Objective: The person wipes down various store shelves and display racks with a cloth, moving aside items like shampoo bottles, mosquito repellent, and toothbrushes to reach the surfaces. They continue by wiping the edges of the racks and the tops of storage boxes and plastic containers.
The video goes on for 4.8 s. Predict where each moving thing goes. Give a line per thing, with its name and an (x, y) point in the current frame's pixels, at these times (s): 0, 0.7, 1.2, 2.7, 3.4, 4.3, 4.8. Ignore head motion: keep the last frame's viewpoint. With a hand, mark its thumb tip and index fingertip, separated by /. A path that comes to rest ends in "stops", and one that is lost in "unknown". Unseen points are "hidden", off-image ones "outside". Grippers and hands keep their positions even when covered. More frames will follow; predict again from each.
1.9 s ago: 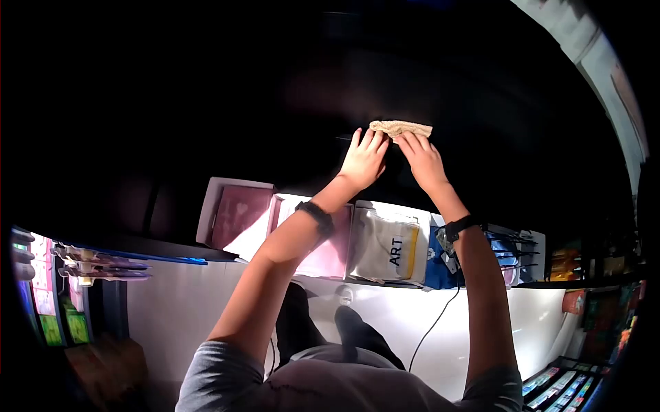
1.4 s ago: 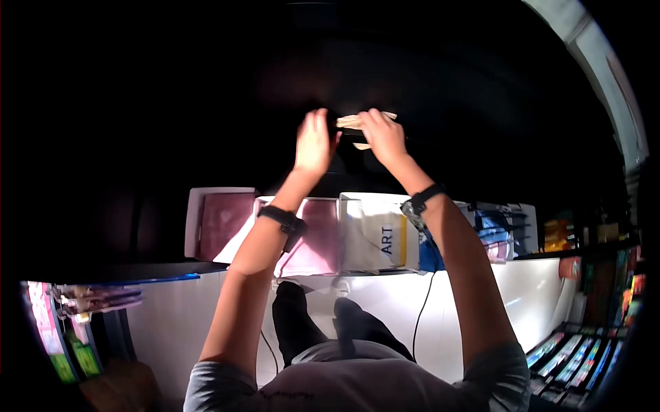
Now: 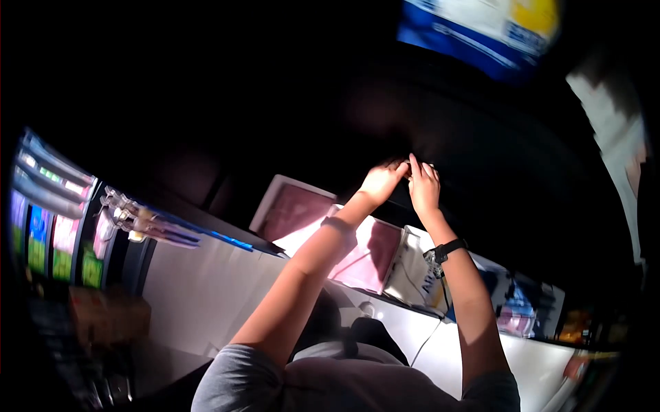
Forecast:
tan cleaning cloth: (407, 170) (298, 136) (308, 140) (282, 306) (163, 200) hidden (46, 143)
left hand: (400, 175)/(404, 167) (297, 138)/(304, 130) (298, 145)/(308, 137) (257, 295)/(256, 281) (165, 260)/(142, 225) unknown
right hand: (410, 174)/(411, 159) (308, 143)/(306, 132) (325, 144)/(320, 135) (293, 306)/(287, 289) (177, 219)/(180, 181) unknown

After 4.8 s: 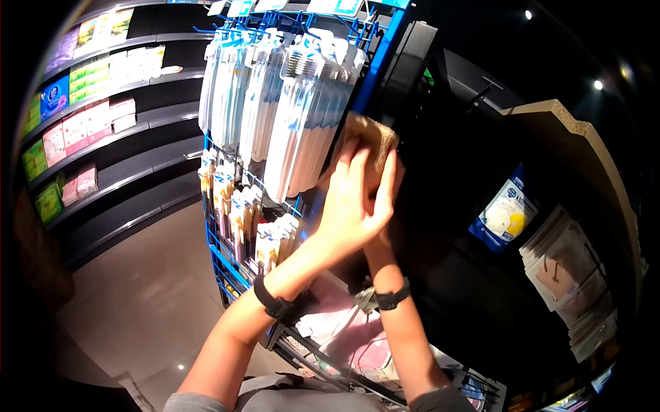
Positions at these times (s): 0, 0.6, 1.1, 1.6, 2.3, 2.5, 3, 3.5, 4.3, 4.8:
tan cleaning cloth: (369, 141) (362, 156) (327, 244) (218, 349) hidden hidden hidden hidden hidden hidden
left hand: (385, 192)/(366, 146) (369, 184)/(359, 164) (333, 273)/(325, 242) (219, 359)/(208, 351) unknown
right hand: (354, 173)/(388, 148) (365, 180)/(368, 165) (320, 261)/(326, 252) (230, 360)/(218, 332) (90, 399)/(89, 395) unknown

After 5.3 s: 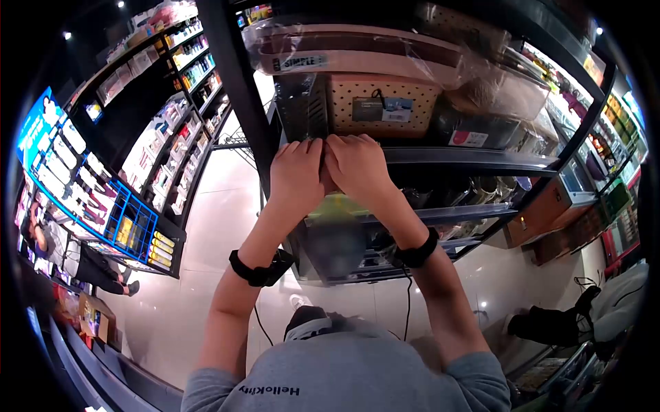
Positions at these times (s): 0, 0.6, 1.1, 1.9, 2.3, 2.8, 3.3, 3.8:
tan cleaning cloth: (327, 165) (427, 164) (374, 157) (349, 175) (419, 153) (299, 177) (400, 164) (437, 163)
left hand: (324, 162)/(320, 141) (419, 169)/(409, 147) (367, 174)/(356, 143) (355, 177)/(342, 144) (407, 170)/(408, 138) (303, 217)/(291, 183) (391, 197)/(396, 166) (425, 182)/(432, 163)
right hand: (329, 147)/(337, 149) (426, 138)/(425, 137) (377, 171)/(373, 149) (352, 158)/(354, 149) (416, 161)/(415, 137) (297, 197)/(293, 172) (398, 178)/(400, 160) (443, 175)/(439, 158)

